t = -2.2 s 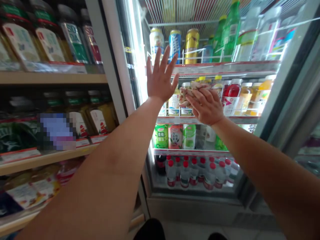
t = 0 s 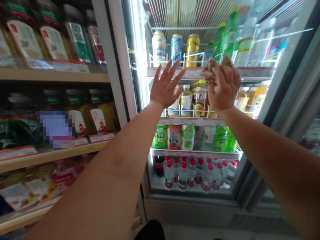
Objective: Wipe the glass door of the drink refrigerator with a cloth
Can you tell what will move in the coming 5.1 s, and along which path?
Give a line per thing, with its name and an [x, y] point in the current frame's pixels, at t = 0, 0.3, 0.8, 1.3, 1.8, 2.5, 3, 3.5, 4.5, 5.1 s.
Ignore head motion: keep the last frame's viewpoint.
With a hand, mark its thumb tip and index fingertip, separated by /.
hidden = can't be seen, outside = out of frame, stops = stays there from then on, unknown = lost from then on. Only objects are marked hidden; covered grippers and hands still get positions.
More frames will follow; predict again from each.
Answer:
crumpled beige patterned cloth: [218, 69] [198, 88] [204, 85] [213, 80] [223, 76] [203, 91] [206, 88] [214, 83] [229, 70] [255, 71]
right hand: [210, 86]/[208, 69] [198, 99]/[191, 87] [202, 96]/[198, 82] [205, 93]/[206, 78] [213, 91]/[218, 74] [199, 101]/[196, 87] [202, 99]/[200, 83] [207, 95]/[206, 81] [221, 85]/[219, 68] [244, 85]/[251, 67]

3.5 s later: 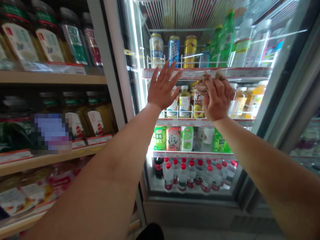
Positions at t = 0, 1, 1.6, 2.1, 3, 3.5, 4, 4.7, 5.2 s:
crumpled beige patterned cloth: [211, 83] [225, 70] [251, 71] [239, 77] [250, 72] [253, 73] [258, 74] [243, 83] [241, 75]
right hand: [204, 96]/[203, 81] [218, 85]/[216, 69] [241, 85]/[247, 67] [231, 92]/[235, 74] [241, 83]/[243, 66] [244, 82]/[250, 68] [239, 86]/[238, 70] [234, 95]/[237, 79] [234, 89]/[236, 71]

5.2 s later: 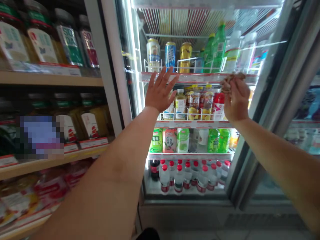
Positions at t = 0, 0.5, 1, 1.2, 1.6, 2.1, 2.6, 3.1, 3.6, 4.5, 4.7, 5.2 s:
crumpled beige patterned cloth: [232, 82] [221, 92] [208, 101] [220, 82] [217, 78] [205, 92] [196, 95] [203, 78] [219, 79] [214, 89] [200, 93] [202, 82]
right hand: [226, 94]/[228, 78] [216, 103]/[215, 89] [209, 110]/[205, 97] [217, 92]/[217, 78] [213, 88]/[212, 72] [204, 99]/[197, 86] [195, 101]/[187, 89] [201, 91]/[195, 76] [217, 90]/[216, 74] [211, 98]/[208, 85] [200, 100]/[193, 88] [201, 93]/[196, 78]

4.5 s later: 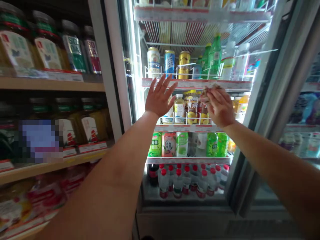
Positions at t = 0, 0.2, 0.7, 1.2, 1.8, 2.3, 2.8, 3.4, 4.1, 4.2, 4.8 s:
crumpled beige patterned cloth: [211, 95] [198, 98] [199, 88] [213, 92] [210, 115] [228, 108] [241, 91] [196, 97] [177, 93] [177, 95] [171, 108]
left hand: [174, 97]/[178, 83] [174, 97]/[178, 82] [174, 97]/[179, 82] [174, 97]/[178, 83] [174, 97]/[178, 82] [175, 96]/[177, 83] [175, 96]/[177, 83] [176, 99]/[179, 82] [173, 99]/[182, 91] [171, 101]/[180, 94] [170, 117]/[180, 109]
right hand: [209, 104]/[205, 91] [199, 105]/[191, 94] [199, 99]/[194, 85] [208, 103]/[207, 88] [209, 119]/[202, 110] [225, 117]/[223, 106] [233, 101]/[237, 89] [195, 106]/[191, 91] [204, 102]/[206, 86] [205, 108]/[209, 93] [204, 114]/[209, 98]

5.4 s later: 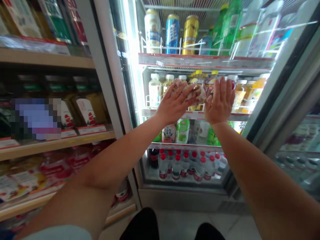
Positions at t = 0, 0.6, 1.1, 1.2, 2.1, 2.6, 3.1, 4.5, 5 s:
crumpled beige patterned cloth: [193, 94] [175, 71] [176, 85] [184, 108] [181, 104] [176, 98] [180, 106] [174, 84] [171, 76]
left hand: [188, 103]/[200, 96] [175, 89]/[185, 79] [168, 95]/[182, 86] [175, 107]/[186, 104] [177, 110]/[185, 105] [174, 106]/[186, 99] [176, 106]/[190, 100] [171, 94]/[183, 88] [165, 88]/[178, 77]

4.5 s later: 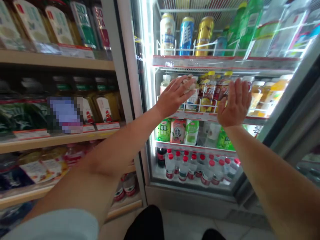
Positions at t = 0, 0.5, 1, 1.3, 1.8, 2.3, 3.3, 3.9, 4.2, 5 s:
crumpled beige patterned cloth: [187, 85] [185, 77] [177, 64] [191, 73] [193, 51] [199, 61] [175, 66] [181, 92] [176, 67] [193, 72]
left hand: [183, 95]/[196, 89] [178, 89]/[192, 78] [171, 77]/[183, 65] [181, 81]/[199, 72] [184, 65]/[198, 48] [188, 72]/[203, 58] [167, 77]/[178, 66] [173, 93]/[183, 88] [175, 79]/[182, 67] [191, 87]/[204, 76]
right hand: [223, 99]/[232, 81] [220, 101]/[232, 82] [232, 73]/[247, 46] [233, 72]/[246, 49] [235, 72]/[246, 50] [234, 77]/[246, 50] stops

